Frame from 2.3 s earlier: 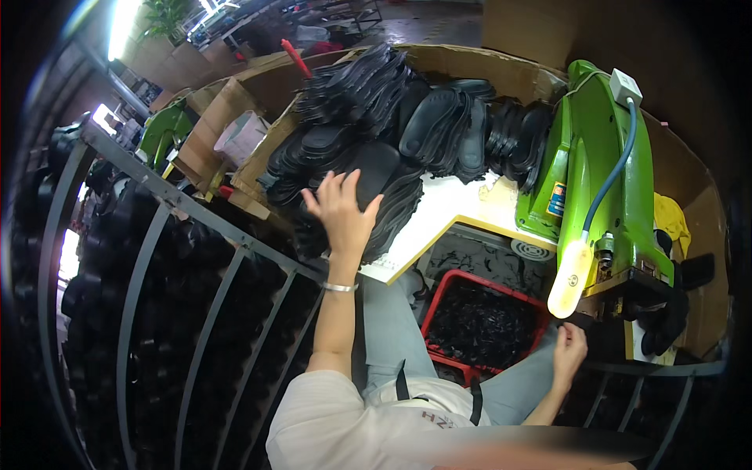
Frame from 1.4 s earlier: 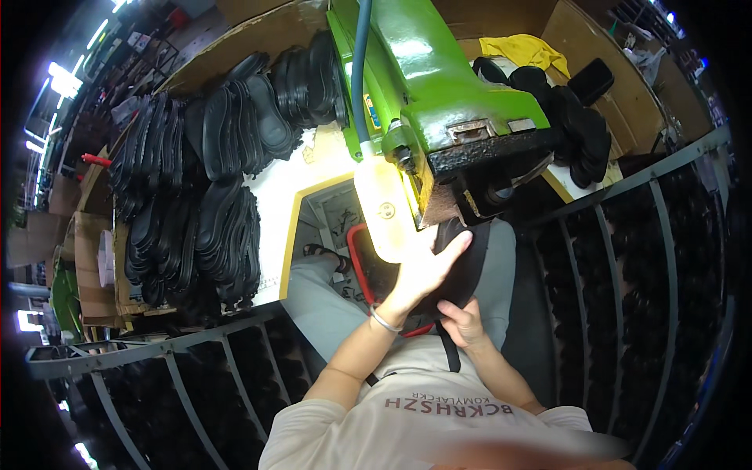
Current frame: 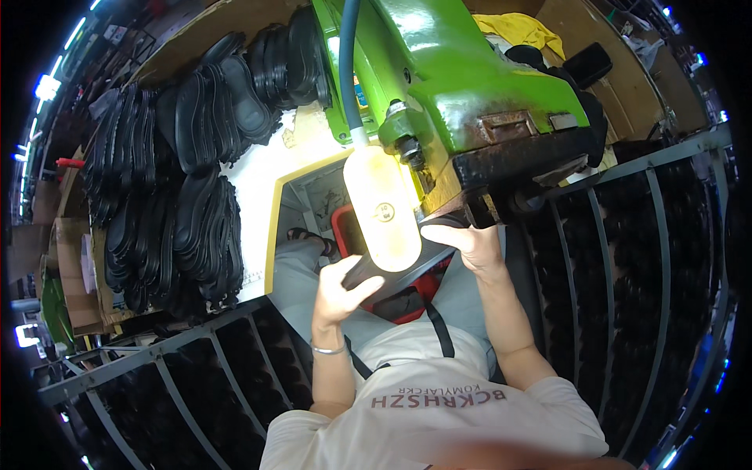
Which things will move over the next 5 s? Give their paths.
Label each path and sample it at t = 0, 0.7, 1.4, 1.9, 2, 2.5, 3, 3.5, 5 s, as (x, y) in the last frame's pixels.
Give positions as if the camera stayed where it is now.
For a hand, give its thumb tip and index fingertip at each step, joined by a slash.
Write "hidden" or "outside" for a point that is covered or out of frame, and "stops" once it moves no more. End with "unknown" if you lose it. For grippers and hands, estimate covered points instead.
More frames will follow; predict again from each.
black rubber shoe sole: (405, 261) (464, 257) (387, 257) (435, 269) (443, 257) (458, 242) (465, 240) (559, 168) hidden
left hand: (377, 275)/(372, 258) (430, 253)/(421, 234) (348, 253)/(338, 241) (435, 262)/(429, 242) (441, 246)/(436, 230) (414, 242)/(401, 223) (413, 262)/(403, 241) (403, 244)/(399, 235) (155, 300)/(120, 298)
right hand: (428, 231)/(435, 204) (511, 277)/(511, 263) (452, 219)/(454, 190) (439, 234)/(460, 210) (452, 247)/(471, 227) (510, 229)/(512, 220) (506, 236)/(509, 222) (561, 185)/(561, 172) (504, 218)/(506, 209)

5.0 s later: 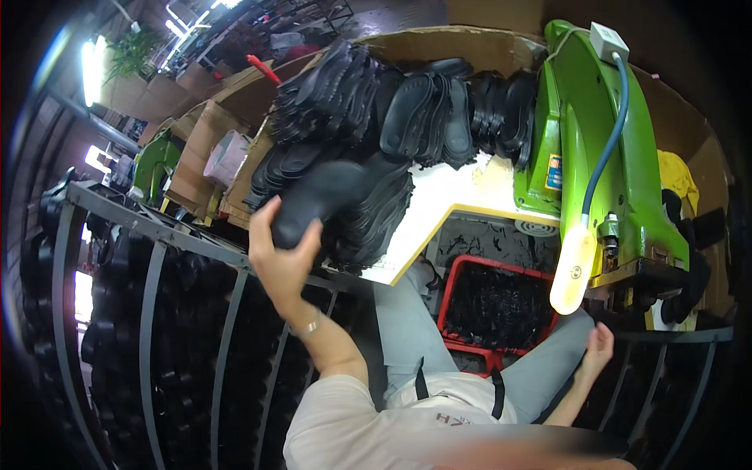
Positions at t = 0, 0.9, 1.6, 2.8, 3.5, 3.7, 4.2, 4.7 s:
black rubber shoe sole: (317, 200) (548, 342) (553, 316) (569, 321) (540, 337) (552, 339) (572, 321) (505, 317)
left hand: (311, 225)/(279, 201) (538, 321)/(537, 315) (505, 308)/(506, 290) (535, 309)/(537, 295) (535, 333)/(537, 318) (556, 326)/(558, 312) (534, 307)/(534, 291) (460, 332)/(456, 318)
right hand: (595, 332)/(600, 325) (525, 377)/(533, 356) (585, 319)/(596, 301) (615, 310)/(621, 301) (554, 311)/(579, 298) (515, 367)/(526, 349) (606, 320)/(613, 316) (533, 301)/(560, 276)

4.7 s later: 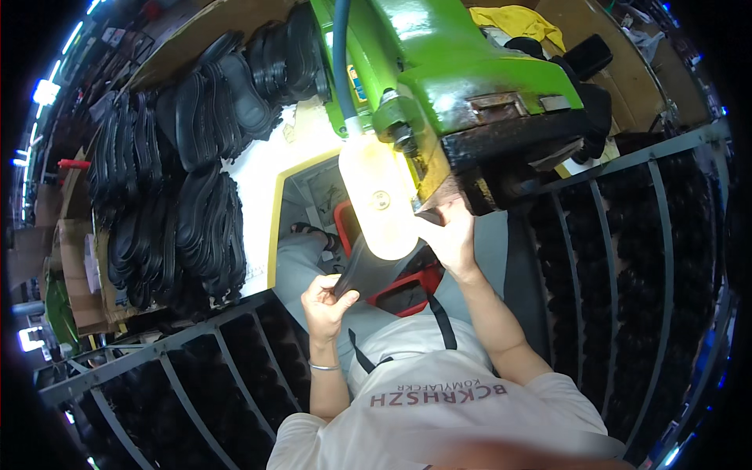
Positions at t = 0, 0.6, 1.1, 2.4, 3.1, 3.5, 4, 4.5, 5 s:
black rubber shoe sole: (382, 261) (482, 199) (562, 67) hidden (456, 68) stops
black rubber shoe sole: hidden hidden hidden hidden (267, 178) (450, 258) (449, 252) (476, 228) (408, 248)
left hand: (357, 293)/(344, 283) (452, 241)/(437, 232) (409, 238)/(407, 236) (248, 165)/(234, 160) (274, 210)/(229, 189) (432, 256)/(423, 236) (438, 232)/(435, 228) (430, 235)/(420, 221) (366, 271)/(357, 253)
right hand: (405, 226)/(421, 184) (468, 228)/(482, 212) (568, 84)/(574, 79) (384, 95)/(400, 69) (418, 207)/(410, 195) (454, 288)/(453, 267) (440, 291)/(439, 263) (516, 227)/(524, 203) (445, 226)/(452, 191)

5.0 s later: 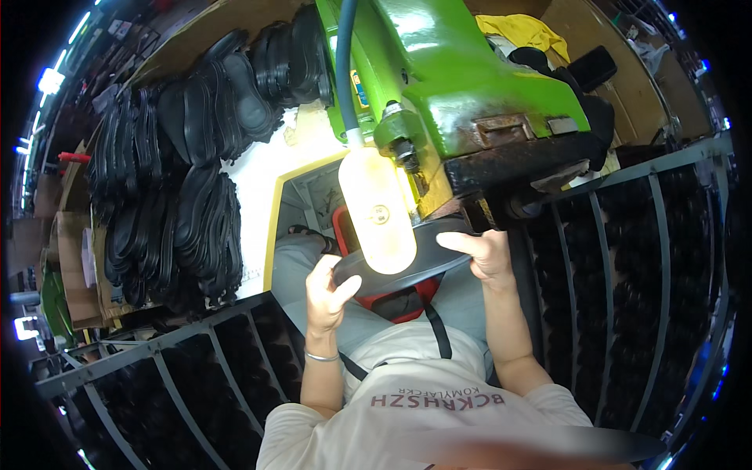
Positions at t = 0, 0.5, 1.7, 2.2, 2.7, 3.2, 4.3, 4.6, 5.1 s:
black rubber shoe sole: (405, 258) (432, 269) (452, 244) (406, 262) (543, 183) (461, 59) stops
black rubber shoe sole: hidden hidden hidden hidden hidden hidden (431, 273) (447, 263) (477, 240)
left hand: (362, 280)/(354, 261) (420, 244)/(412, 231) (401, 241)/(394, 226) (387, 292)/(375, 288) (360, 243)/(358, 234) (280, 182)/(269, 174) (428, 263)/(410, 232) (453, 233)/(447, 237) (429, 240)/(425, 234)
right hand: (443, 238)/(451, 203) (430, 308)/(431, 287) (512, 206)/(511, 193) (422, 234)/(441, 187) (583, 197)/(578, 190) (453, 105)/(453, 101) (456, 298)/(457, 272) (442, 298)/(440, 274) (526, 229)/(537, 205)

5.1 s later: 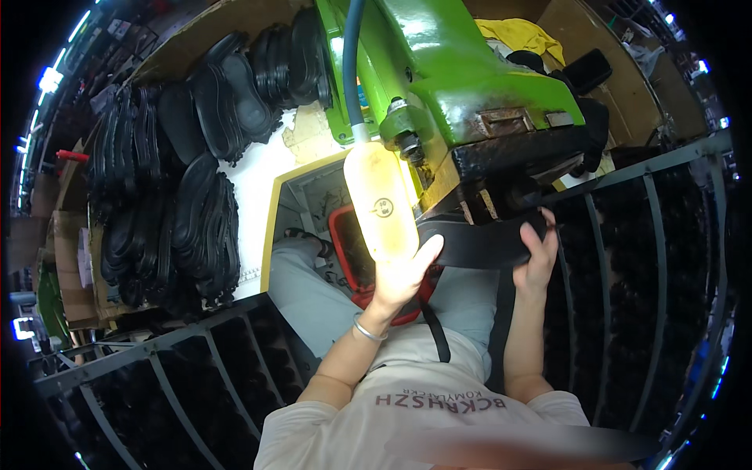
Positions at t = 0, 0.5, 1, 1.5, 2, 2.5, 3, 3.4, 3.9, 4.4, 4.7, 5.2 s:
black rubber shoe sole: (476, 241) (403, 258) (443, 267) (457, 243) (402, 269) (499, 235) (450, 78) stops
black rubber shoe sole: (214, 112) (214, 112) (214, 112) (214, 112) (214, 112) (214, 112) (214, 112) (230, 163) (432, 270) (453, 272) (457, 248) (415, 257)
left hand: (429, 241)/(425, 235) (360, 268)/(354, 252) (427, 237)/(423, 231) (409, 251)/(398, 234) (368, 295)/(356, 290) (370, 251)/(358, 228) (256, 148)/(221, 132) (234, 210)/(216, 200) (412, 271)/(393, 233) (430, 242)/(425, 229) (416, 247)/(413, 231) (374, 287)/(372, 274)
right hand: (524, 230)/(535, 206) (453, 225)/(457, 199) (439, 279)/(445, 248) (515, 223)/(513, 212) (422, 240)/(436, 189) (550, 198)/(558, 186) (519, 94)/(518, 99) (462, 190)/(451, 183) (454, 290)/(453, 265) (460, 306)/(461, 276) (514, 235)/(525, 212) (441, 236)/(451, 203)

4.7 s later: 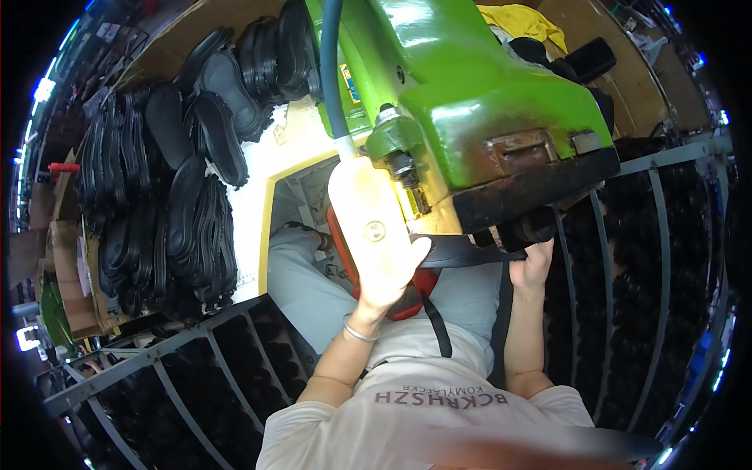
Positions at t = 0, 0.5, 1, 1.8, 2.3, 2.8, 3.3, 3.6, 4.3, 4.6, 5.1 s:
black rubber shoe sole: (458, 250) (415, 261) (444, 275) (388, 259) (435, 269) (542, 132) (544, 65) (533, 63) hidden hidden hidden
black rubber shoe sole: (219, 137) (219, 137) (219, 137) (219, 137) (219, 137) (219, 137) (219, 137) (244, 181) (439, 283) (452, 264) (481, 243)
left hand: (416, 247)/(412, 231) (374, 289)/(371, 275) (423, 255)/(418, 234) (351, 254)/(340, 241) (424, 301)/(414, 296) (265, 176)/(231, 156) (242, 154)/(214, 136) (276, 227)/(249, 204) (422, 265)/(401, 228) (455, 235)/(449, 232) (431, 235)/(424, 231)
right hand: (517, 234)/(529, 209) (442, 236)/(452, 200) (465, 311)/(465, 294) (458, 224)/(462, 197) (432, 252)/(444, 227) (554, 179)/(548, 163) (539, 64)/(559, 70) (504, 108)/(523, 96) (457, 301)/(463, 267) (442, 306)/(441, 281) (525, 237)/(531, 211)

